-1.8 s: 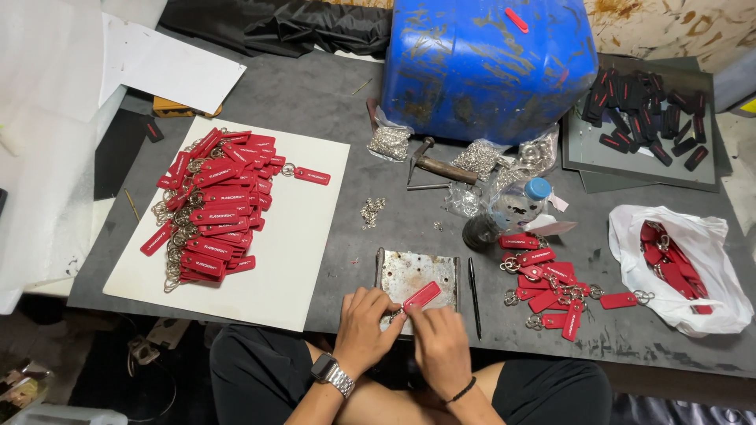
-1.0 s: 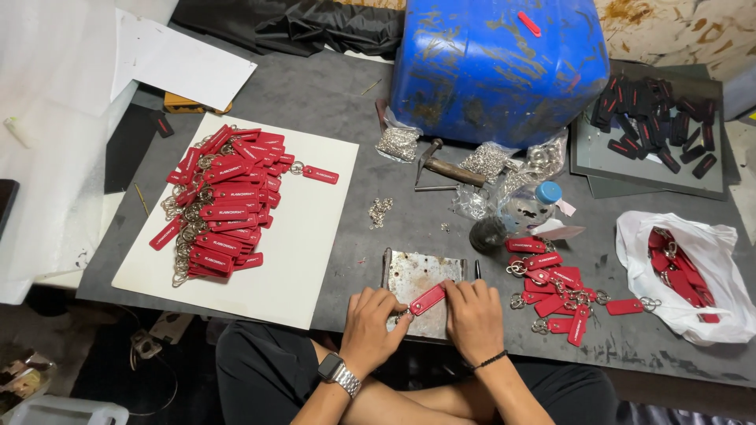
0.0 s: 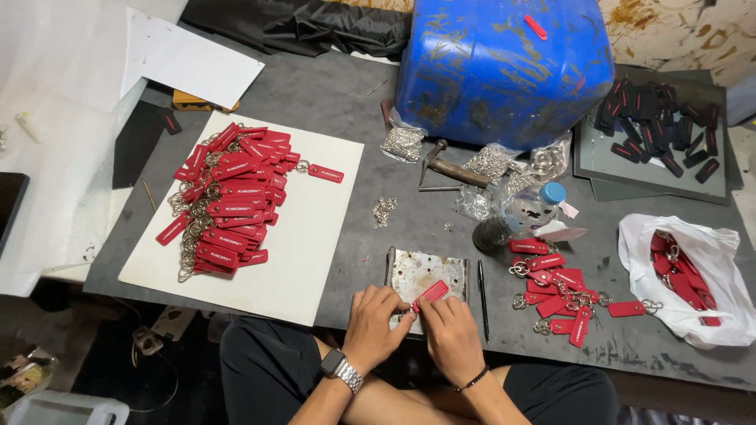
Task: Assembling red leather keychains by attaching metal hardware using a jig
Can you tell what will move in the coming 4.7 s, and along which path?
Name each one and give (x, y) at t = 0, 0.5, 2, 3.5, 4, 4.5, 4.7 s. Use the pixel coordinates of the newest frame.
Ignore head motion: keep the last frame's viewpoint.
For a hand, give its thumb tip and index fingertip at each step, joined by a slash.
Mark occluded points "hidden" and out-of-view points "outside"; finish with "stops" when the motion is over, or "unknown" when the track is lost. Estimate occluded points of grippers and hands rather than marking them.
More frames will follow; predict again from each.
right hand: (429, 312)/(423, 298) (441, 298)/(436, 286) (484, 345)/(477, 331) (432, 301)/(424, 290) (434, 300)/(422, 288) (442, 304)/(437, 285) (430, 315)/(425, 301)

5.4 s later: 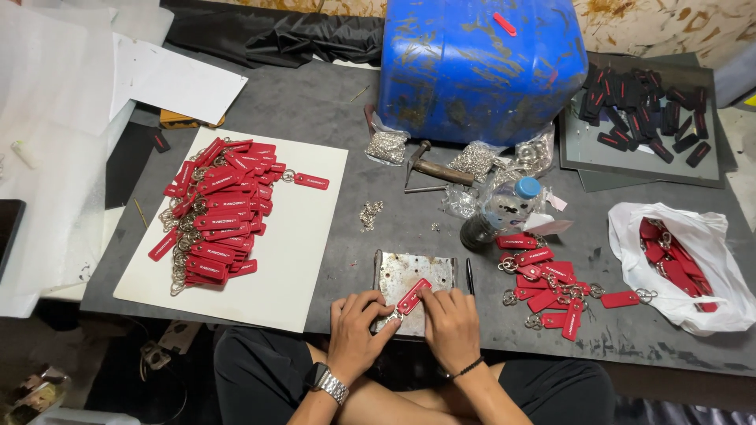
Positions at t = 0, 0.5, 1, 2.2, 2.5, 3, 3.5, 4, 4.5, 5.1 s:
small reddish wiping pad: hidden hidden hidden hidden (422, 335) (446, 328) (424, 290) (436, 285) (429, 286) hidden
left hand: (399, 322)/(391, 315) (399, 321)/(391, 314) (399, 319)/(390, 313) (401, 318)/(391, 312) (402, 321)/(399, 301) (404, 313)/(403, 305) (407, 312)/(402, 311) stops
right hand: (423, 305)/(416, 294) (420, 301)/(411, 289) (409, 312)/(399, 304) (411, 328)/(406, 313) (436, 343)/(424, 331) (456, 336)/(445, 325) (429, 299)/(427, 287) (443, 295)/(441, 281) (436, 294)/(431, 281) (417, 306)/(412, 294)

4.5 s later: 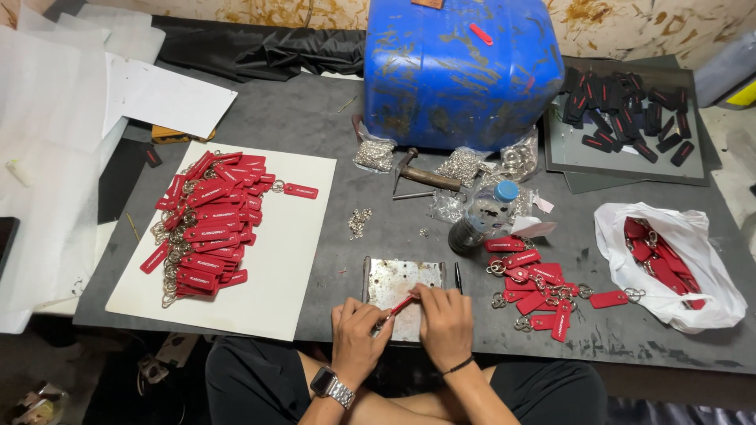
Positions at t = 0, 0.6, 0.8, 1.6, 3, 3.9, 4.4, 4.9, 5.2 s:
red leather keychain: (403, 305) (411, 301) (409, 306) (405, 324) (407, 335) (369, 334) (319, 303) (294, 228) (292, 223)
small reddish wiping pad: (415, 292) hidden hidden (427, 310) hidden (414, 321) (349, 288) (341, 223) (329, 213)
left hand: (393, 319)/(389, 319) (392, 320)/(387, 322) (392, 320)/(389, 321) (388, 339)/(387, 344) (391, 356)/(389, 360) (349, 353)/(348, 368) (292, 304)/(294, 306) (288, 255)/(282, 234) (301, 248)/(290, 222)
right hand: (422, 299)/(417, 287) (403, 312)/(398, 300) (427, 303)/(421, 289) (435, 319)/(426, 308) (406, 350)/(403, 360) (419, 331)/(412, 325) (355, 293)/(353, 297) (345, 228)/(341, 225) (333, 219)/(329, 221)

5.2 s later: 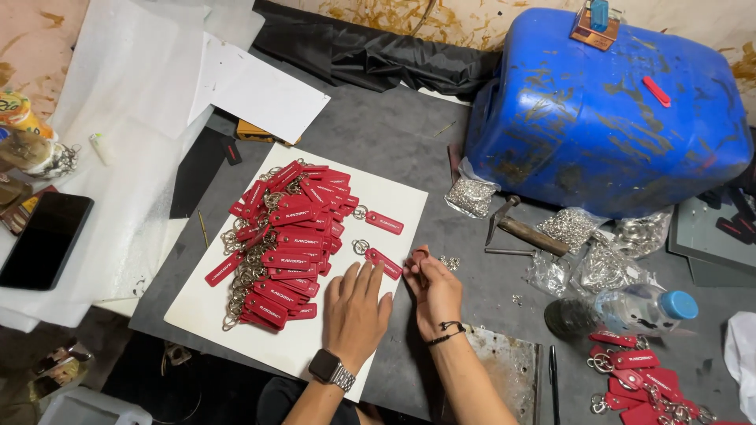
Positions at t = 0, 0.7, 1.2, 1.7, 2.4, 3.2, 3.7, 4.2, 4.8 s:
red leather keychain: (383, 263) (382, 230) stops
red leather keychain: (639, 414) (639, 414) (639, 414) (639, 414) (627, 408) (513, 388) (497, 398) (523, 386) hidden
clear plastic bottle with blue cap: (618, 313) (618, 313) (618, 313) (618, 313) (618, 313) (618, 313) (618, 313) (618, 313) (634, 311)
small reddish wiping pad: (419, 255) (430, 282) (479, 420) outside outside outside outside outside (623, 421)
left hand: (388, 293)/(381, 263) (406, 308)/(405, 286) outside/(499, 424) outside (634, 416)/(626, 407) (509, 420)/(506, 408) (499, 368)/(513, 368) (510, 390)/(504, 369) (647, 358)/(631, 290)
right hand: (421, 262)/(418, 264) (434, 291)/(425, 280) outside/(475, 412) outside outside outside outside outside outside/(622, 413)

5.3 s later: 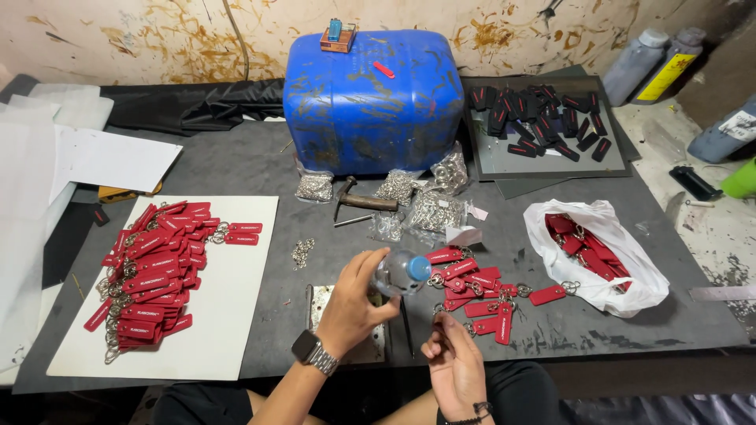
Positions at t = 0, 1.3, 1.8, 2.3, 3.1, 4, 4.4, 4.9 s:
clear plastic bottle with blue cap: (395, 273) (337, 318) (382, 280) (416, 234) stops
small reddish wiping pad: (439, 322) (410, 331) (436, 322) (436, 341) hidden hidden hidden hidden
left hand: (392, 296)/(387, 252) (333, 334)/(368, 303) (375, 302)/(378, 258) (428, 255)/(404, 217) (332, 342)/(328, 334) (328, 339)/(323, 341) stops
right hand: (445, 321)/(440, 317) (413, 337)/(411, 323) (443, 327)/(437, 316) (441, 346)/(435, 336) (364, 318)/(358, 311) (344, 330)/(338, 322) (348, 334)/(343, 325) (345, 335)/(341, 328)

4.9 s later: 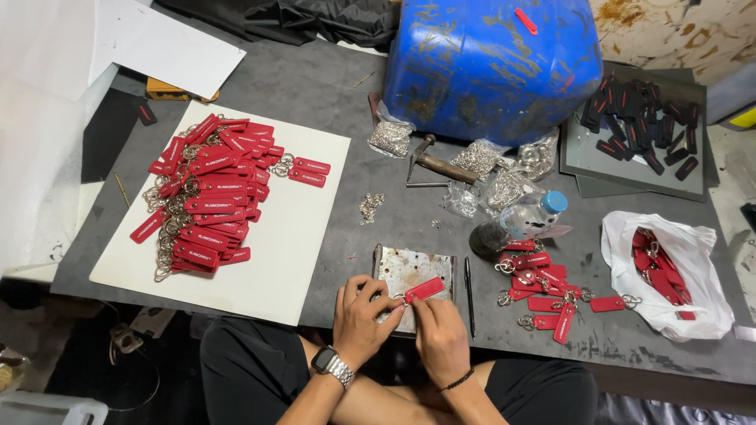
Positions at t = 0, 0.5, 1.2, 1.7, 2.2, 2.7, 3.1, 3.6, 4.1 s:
right hand: (421, 306)/(418, 299) (429, 295)/(425, 286) (424, 292)/(420, 286) (439, 292)/(438, 287) (414, 300)/(409, 294) (411, 302)/(407, 297) (419, 298)/(412, 290) (411, 313)/(407, 304) (462, 331)/(455, 322)

